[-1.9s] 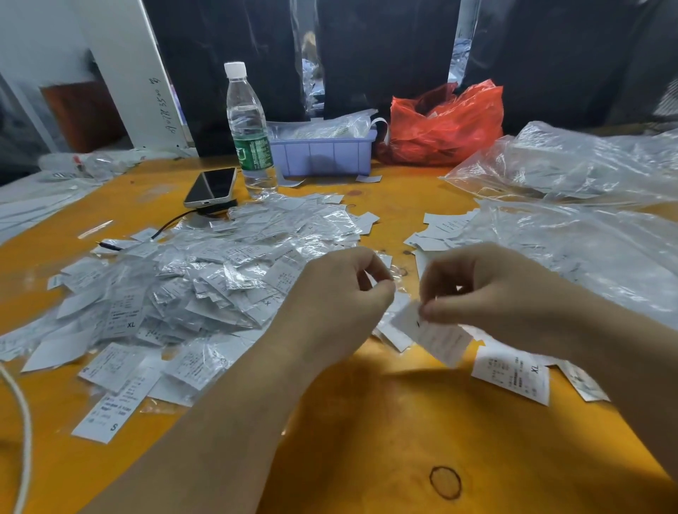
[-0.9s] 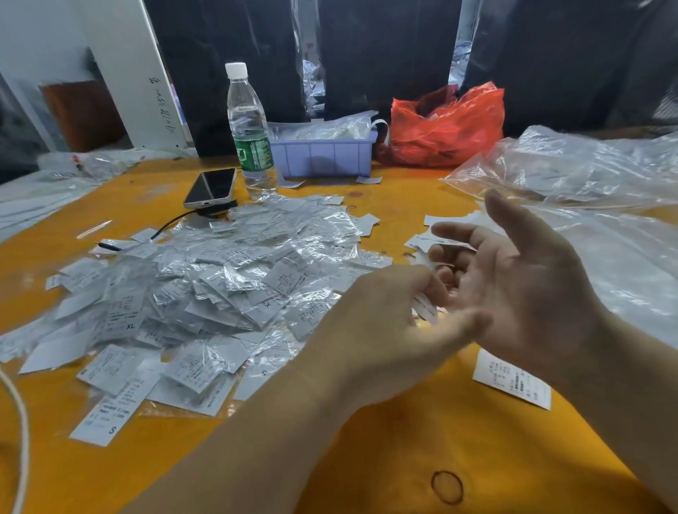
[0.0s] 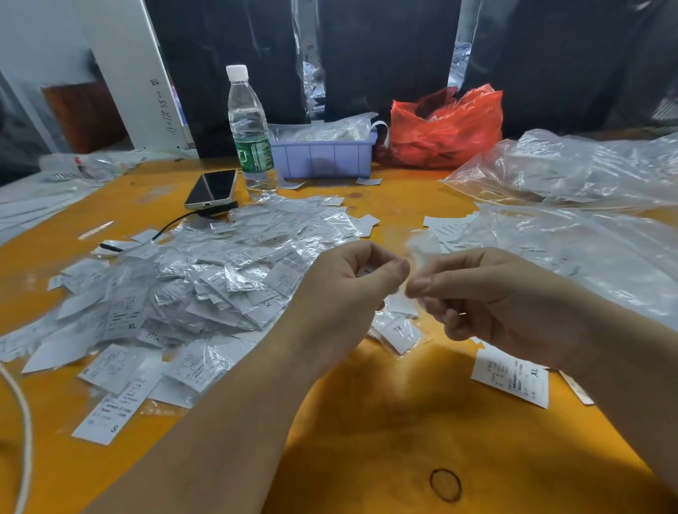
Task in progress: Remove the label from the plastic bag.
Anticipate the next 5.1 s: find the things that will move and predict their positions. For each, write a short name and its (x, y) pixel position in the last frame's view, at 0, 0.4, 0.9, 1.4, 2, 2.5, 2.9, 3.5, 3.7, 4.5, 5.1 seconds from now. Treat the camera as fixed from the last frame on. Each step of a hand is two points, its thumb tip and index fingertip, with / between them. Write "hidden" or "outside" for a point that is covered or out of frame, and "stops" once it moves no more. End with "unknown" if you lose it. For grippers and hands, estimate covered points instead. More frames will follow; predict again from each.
white XL paper label: (397, 268) (388, 253) (414, 277) (410, 281) (414, 281) (405, 274) (406, 275) (418, 262) (429, 255) (409, 257) (385, 272)
small transparent plastic bag: (422, 254) (441, 227) (445, 218) (441, 223) (433, 241) (430, 247) (424, 247) (427, 251) (429, 253) (409, 255) (386, 271)
left hand: (408, 261)/(408, 278) (393, 258)/(393, 212) (406, 282)/(415, 296) (399, 281)/(393, 295) (404, 286)/(385, 306) (397, 279)/(383, 298) (398, 280)/(382, 301) (398, 275)/(399, 290) (409, 267)/(408, 288) (376, 270)/(396, 279) (368, 268)/(364, 286)
right hand: (416, 299)/(406, 304) (432, 249)/(436, 265) (434, 242)/(428, 254) (428, 263)/(422, 262) (420, 269)/(422, 270) (416, 277)/(419, 279) (416, 277)/(420, 286) (431, 262)/(429, 263) (418, 275)/(427, 281) (417, 261)/(415, 262) (429, 267)/(435, 255)

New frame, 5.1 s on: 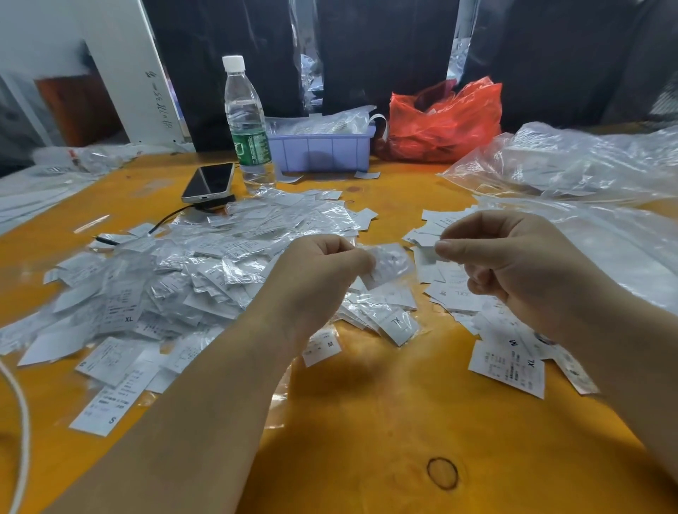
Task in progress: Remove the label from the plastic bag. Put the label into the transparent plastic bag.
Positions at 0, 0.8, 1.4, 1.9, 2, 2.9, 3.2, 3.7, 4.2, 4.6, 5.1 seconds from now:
white XXL paper label: hidden hidden (415, 263) (491, 312) (496, 314) (425, 288) hidden hidden hidden hidden (402, 259)
small transparent plastic bag: hidden hidden hidden hidden hidden (474, 281) (431, 248) (420, 274) (421, 269) (433, 259) (445, 235)
left hand: (368, 261)/(364, 279) (387, 281)/(385, 283) (409, 269)/(434, 277) (511, 327)/(521, 311) (510, 329)/(529, 312) (407, 269)/(439, 266) (421, 225)/(430, 256) (398, 245)/(401, 267) (415, 245)/(398, 271) (442, 262)/(416, 289) (403, 248)/(420, 225)
right hand: (429, 259)/(436, 247) (450, 281)/(448, 291) (438, 284)/(419, 288) (656, 337)/(650, 345) (652, 344)/(647, 344) (465, 245)/(458, 232) (425, 221)/(404, 220) (435, 268)/(426, 270) (421, 288)/(410, 286) (439, 259)/(425, 250) (456, 238)/(447, 242)

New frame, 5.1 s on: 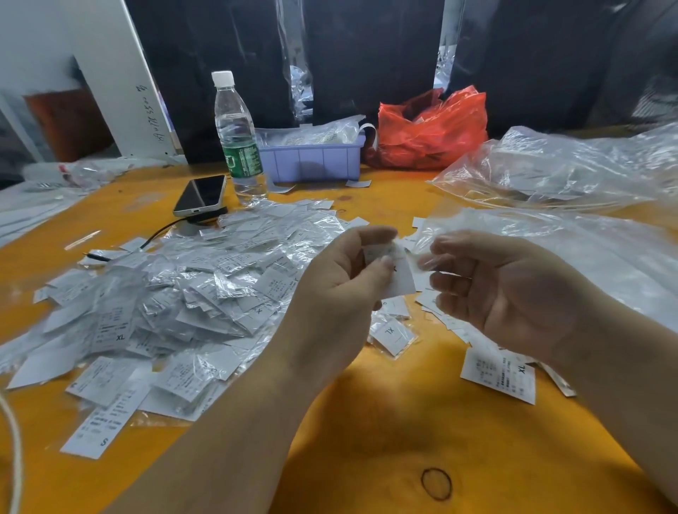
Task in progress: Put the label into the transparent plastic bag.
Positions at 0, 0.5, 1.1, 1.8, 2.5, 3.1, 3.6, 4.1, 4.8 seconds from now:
white XXL paper label: (389, 269) (398, 276) (377, 253) (388, 269) (407, 283) (394, 278) (377, 265) (402, 249) (425, 249)
small transparent plastic bag: (429, 246) (434, 239) (440, 226) (429, 248) (430, 234) (425, 239) (417, 243) (408, 247) (422, 249)
left hand: (389, 259)/(405, 236) (392, 281)/(408, 278) (384, 269)/(390, 253) (394, 267)/(394, 273) (408, 292)/(408, 292) (392, 283)/(393, 285) (381, 269)/(384, 273) (380, 266)/(393, 268) (400, 263)/(401, 272)
right hand: (439, 248)/(431, 253) (431, 264)/(423, 247) (431, 251)/(424, 246) (417, 264)/(410, 262) (432, 232)/(430, 258) (421, 259)/(423, 264) (409, 280)/(403, 278) (423, 259)/(412, 258) (412, 281)/(394, 269)

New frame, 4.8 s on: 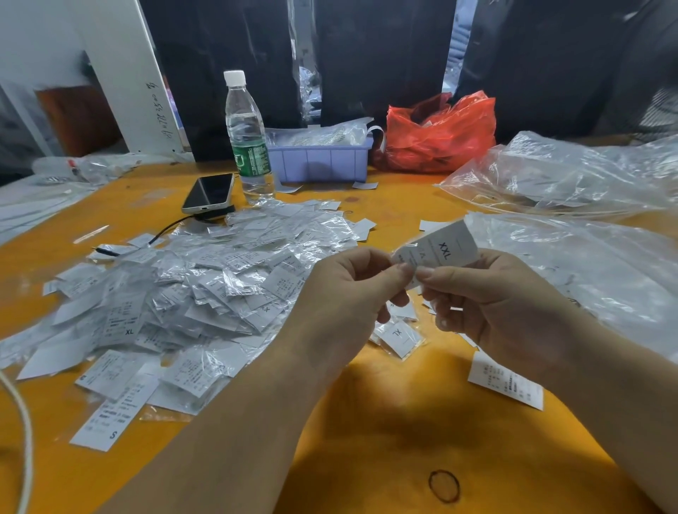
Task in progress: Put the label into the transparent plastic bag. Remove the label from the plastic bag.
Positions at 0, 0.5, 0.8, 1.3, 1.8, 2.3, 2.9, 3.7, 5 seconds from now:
white XXL paper label: (435, 252) (396, 277) (385, 288) (370, 264) (370, 264) (370, 264) hidden hidden hidden
small transparent plastic bag: (433, 252) (396, 277) (385, 288) (370, 264) (370, 264) (370, 264) hidden hidden hidden
white printed paper label: hidden hidden hidden hidden hidden hidden (419, 292) (382, 285) (392, 279)
small transparent plastic bag: hidden hidden hidden hidden hidden hidden (432, 369) (434, 362) (421, 307)
left hand: (411, 265)/(411, 274) (375, 252)/(378, 269) (375, 281)/(372, 272) (327, 274)/(318, 226) (404, 319)/(415, 303) (418, 318)/(429, 315) (436, 313)/(419, 273) (390, 282)/(387, 258) (377, 275)/(399, 282)
right hand: (422, 283)/(404, 271) (414, 282)/(419, 286) (409, 283)/(408, 272) (433, 314)/(453, 304) (454, 300)/(450, 316) (457, 297)/(431, 277) (423, 285)/(415, 262) (402, 333)/(407, 316) (405, 332)/(392, 267)

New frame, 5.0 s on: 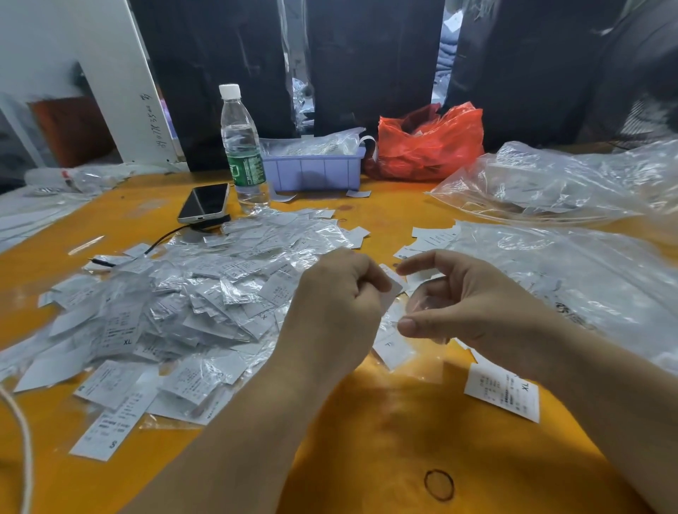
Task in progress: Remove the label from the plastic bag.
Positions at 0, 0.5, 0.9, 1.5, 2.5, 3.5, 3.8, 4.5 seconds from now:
white printed paper label: (389, 286) (410, 304) (400, 291) (365, 264) (384, 282) (384, 294) (385, 292) (386, 285)
small transparent plastic bag: (417, 313) (424, 264) (423, 266) (425, 295) (428, 295) (424, 304) (422, 305) (419, 305)
left hand: (374, 282)/(396, 288) (410, 287)/(412, 303) (403, 270)/(403, 287) (382, 264)/(374, 228) (404, 292)/(401, 245) (396, 313)/(409, 263) (400, 309)/(408, 259) (403, 296)/(402, 252)
right hand: (403, 337)/(388, 274) (426, 278)/(415, 244) (423, 273)/(427, 285) (409, 329)/(400, 320) (419, 291)/(407, 311) (424, 324)/(405, 293) (412, 326)/(396, 305) (407, 329)/(396, 303)

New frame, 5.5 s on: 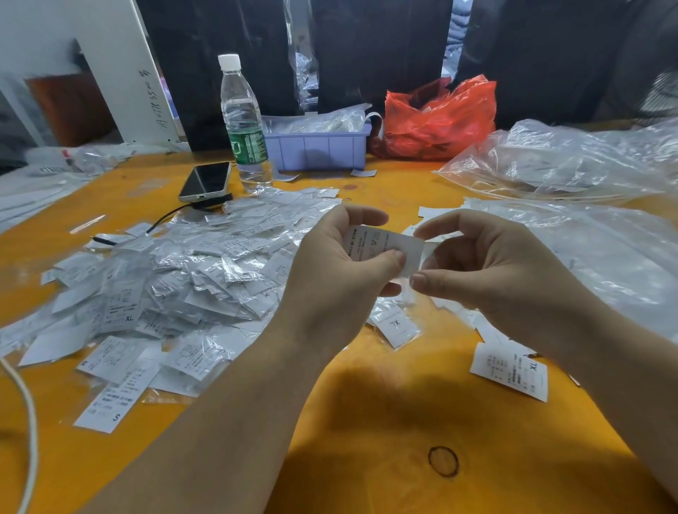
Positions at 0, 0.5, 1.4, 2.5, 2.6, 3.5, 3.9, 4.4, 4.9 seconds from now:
white printed paper label: (386, 251) (387, 252) (383, 246) (394, 261) (392, 265) (387, 256) (377, 246) (386, 251) (388, 256)
left hand: (405, 255)/(394, 218) (410, 258)/(399, 224) (407, 249)/(392, 220) (405, 275)/(410, 238) (401, 279)/(412, 249) (399, 262)/(401, 264) (389, 256)/(394, 256) (398, 263)/(405, 258) (405, 268)/(409, 262)
right hand: (413, 285)/(407, 237) (409, 284)/(408, 237) (409, 283)/(410, 236) (414, 272)/(416, 228) (416, 272)/(419, 230) (416, 281)/(407, 238) (418, 268)/(418, 227) (427, 265)/(419, 227) (423, 262)/(422, 227)

